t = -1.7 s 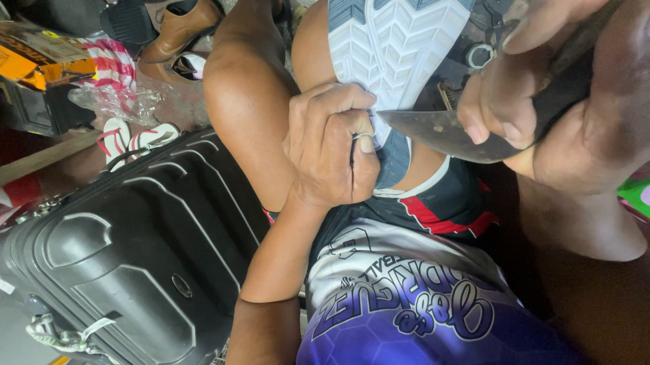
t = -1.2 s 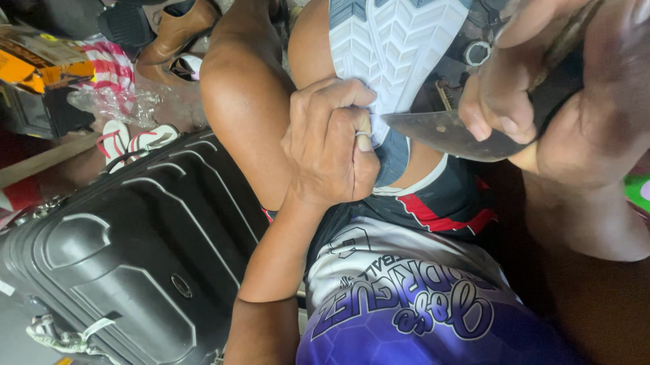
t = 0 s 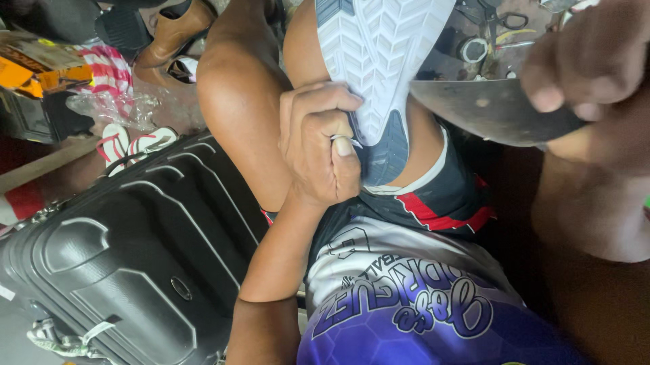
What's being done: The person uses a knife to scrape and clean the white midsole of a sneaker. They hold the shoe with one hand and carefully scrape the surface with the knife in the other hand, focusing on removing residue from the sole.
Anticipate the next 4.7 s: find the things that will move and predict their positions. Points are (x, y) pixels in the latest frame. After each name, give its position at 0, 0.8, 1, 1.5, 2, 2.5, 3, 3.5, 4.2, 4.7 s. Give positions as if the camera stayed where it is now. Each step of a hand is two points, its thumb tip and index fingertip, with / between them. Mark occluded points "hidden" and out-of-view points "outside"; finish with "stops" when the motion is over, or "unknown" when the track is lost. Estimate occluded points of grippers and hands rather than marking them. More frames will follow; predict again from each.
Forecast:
white and blue-soled sneaker: (380, 43) (365, 49) (360, 43) (431, 60) (387, 69) (304, 124) (293, 129) (274, 140) stops
large curved knife: (554, 106) (520, 114) (527, 110) (586, 20) (530, 59) (420, 118) (416, 113) (398, 141) (390, 151) (392, 140)
left hand: (347, 130)/(347, 126) (367, 133)/(316, 103) (367, 130)/(306, 100) (391, 166)/(313, 98) (288, 122)/(309, 102) (241, 167)/(240, 115) (206, 171)/(219, 114) (192, 168)/(202, 113) (201, 134)/(214, 88) (205, 162)/(200, 113)
right hand: (640, 78)/(576, 93) (635, 62)/(525, 48) (646, 51)/(533, 85) (575, 18)/outside (471, 16)/outside (388, 64)/(362, 19) (375, 58)/outside (348, 102)/(366, 6) (346, 116)/outside (357, 119)/(390, 8)

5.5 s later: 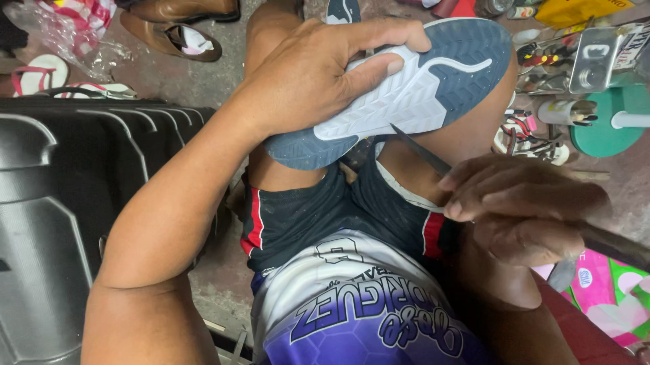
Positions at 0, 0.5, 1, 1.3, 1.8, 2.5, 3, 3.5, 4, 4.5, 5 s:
white and blue-soled sneaker: (394, 95) (385, 97) (387, 101) (391, 102) (402, 98) (408, 101) (407, 99) (415, 107) (421, 101) (439, 79) (424, 81)
large curved knife: (498, 203) (477, 202) (459, 205) (458, 199) (466, 182) (467, 178) (467, 174) (475, 184) (486, 172) (526, 172) (525, 168)
left hand: (392, 64)/(417, 41) (394, 65)/(416, 44) (384, 69)/(418, 47) (395, 71)/(423, 48) (401, 68)/(433, 48) (408, 70)/(437, 49) (401, 67)/(430, 43) (416, 74)/(439, 58) (416, 70)/(446, 48) (407, 73)/(423, 49) (377, 73)/(380, 90)
right hand: (557, 229)/(494, 203) (513, 213)/(471, 192) (481, 240)/(444, 198) (483, 229)/(462, 181) (503, 208)/(465, 169) (505, 194)/(469, 155) (507, 202)/(467, 161) (521, 195)/(449, 191) (524, 207)/(458, 184) (625, 175)/(562, 170) (598, 165)/(549, 152)

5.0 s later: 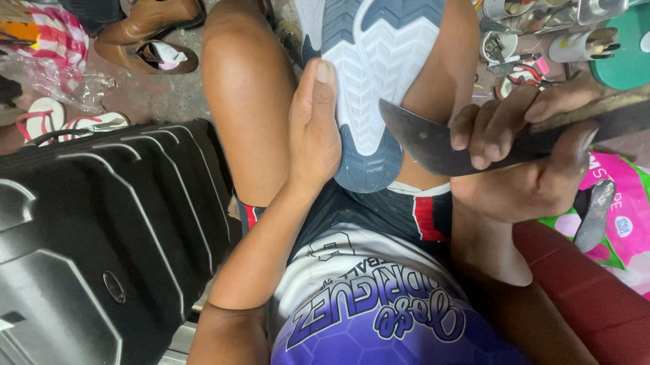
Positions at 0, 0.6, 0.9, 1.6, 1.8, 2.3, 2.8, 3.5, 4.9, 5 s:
white and blue-soled sneaker: (379, 59) (373, 52) (375, 58) (351, 44) (356, 39) (352, 33) (346, 26) (348, 52) (333, 13) (331, 9)
large curved knife: (508, 144) (505, 145) (507, 145) (501, 125) (497, 137) (536, 110) (508, 123) (508, 110) (550, 186) (569, 176)
left hand: (320, 65)/(336, 79) (319, 49)/(340, 57) (341, 28)/(355, 35) outside/(329, 7) outside/(323, 4) outside/(327, 3) outside/(295, 34) (293, 0)/(305, 2) unknown
right hand: (599, 129)/(535, 121) (620, 132)/(526, 141) (642, 150)/(534, 145) (637, 117)/(534, 110) (623, 132)/(524, 122) (649, 125)/(586, 118) (637, 152)/(544, 125) (646, 53)/(564, 87) (598, 132)/(537, 113) (515, 140)/(508, 97)

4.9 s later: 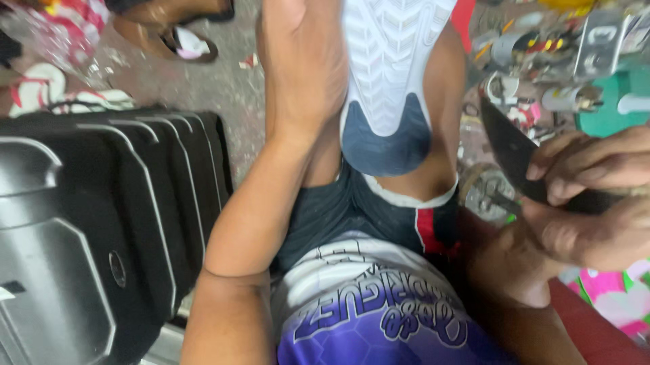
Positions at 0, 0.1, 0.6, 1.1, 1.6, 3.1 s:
white and blue-soled sneaker: (405, 11) (406, 6) outside outside (394, 46) (398, 61)
large curved knife: (564, 193) (587, 181) (521, 122) (500, 134) (522, 138) (500, 99)
right hand: (611, 148)/(557, 129) (545, 146)/(536, 111) (450, 124)/(487, 54) (444, 140)/(475, 71) outside/(571, 124) (637, 31)/(525, 90)

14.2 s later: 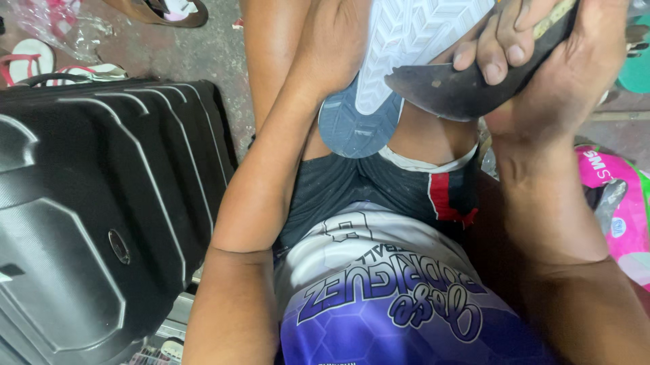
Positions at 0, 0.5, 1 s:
large curved knife: (498, 79) (499, 83) (476, 87)
right hand: outside/(530, 58) (594, 2)/(529, 25) (442, 95)/(450, 26)

